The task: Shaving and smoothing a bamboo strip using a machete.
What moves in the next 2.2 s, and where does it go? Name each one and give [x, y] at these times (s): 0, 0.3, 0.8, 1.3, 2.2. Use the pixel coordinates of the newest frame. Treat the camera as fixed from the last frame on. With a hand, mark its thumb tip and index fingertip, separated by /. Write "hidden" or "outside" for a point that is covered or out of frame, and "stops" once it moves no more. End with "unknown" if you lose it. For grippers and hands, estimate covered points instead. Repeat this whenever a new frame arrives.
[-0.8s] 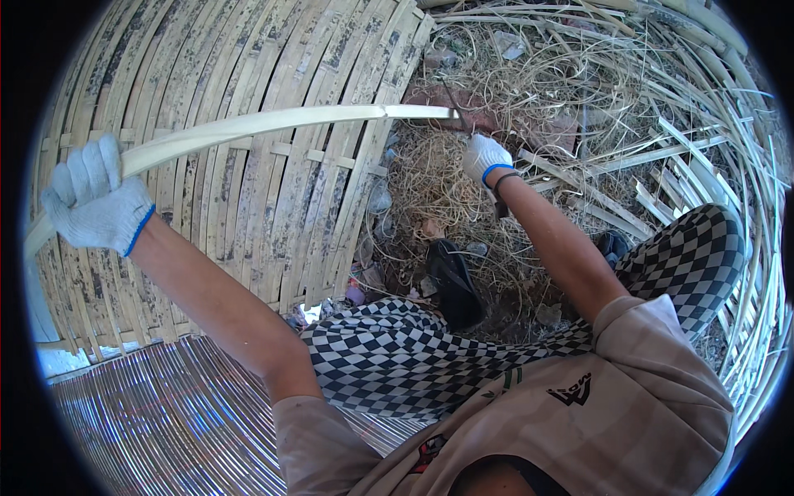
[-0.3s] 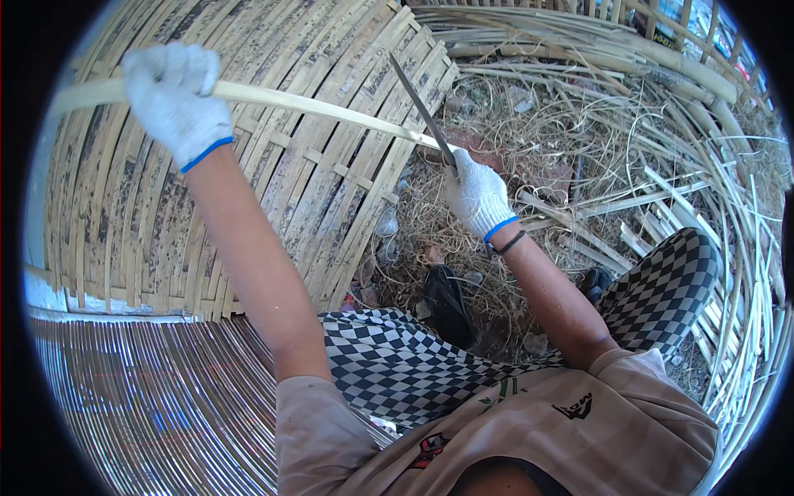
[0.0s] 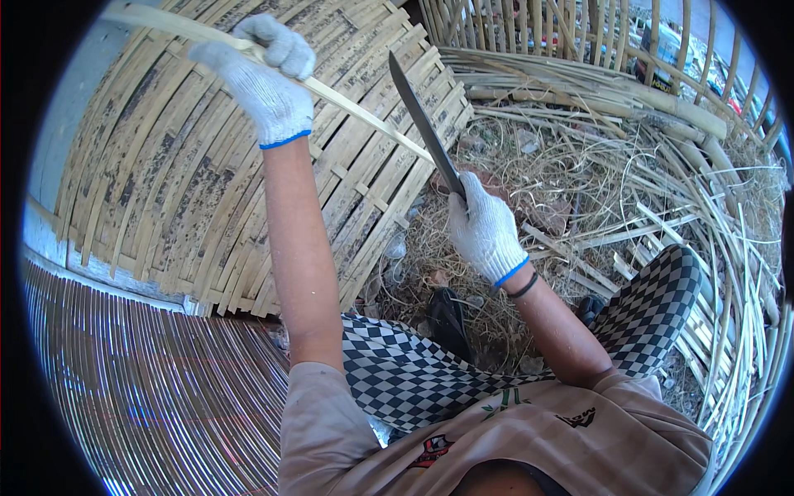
long pale bamboo strip: [310, 84] [274, 81] [253, 109] [290, 102] [326, 97]
machete with dark blade: [429, 136] [426, 127] [361, 116] [322, 77] [425, 142]
left hand: [195, 47]/[270, 37] [169, 48]/[216, 5] [120, 78]/[184, 54] [135, 33]/[203, 32] outside/[216, 5]
right hand: [455, 197]/[459, 184] [459, 197]/[463, 181] [414, 184]/[418, 166] [350, 118]/[368, 107] [438, 161]/[448, 156]

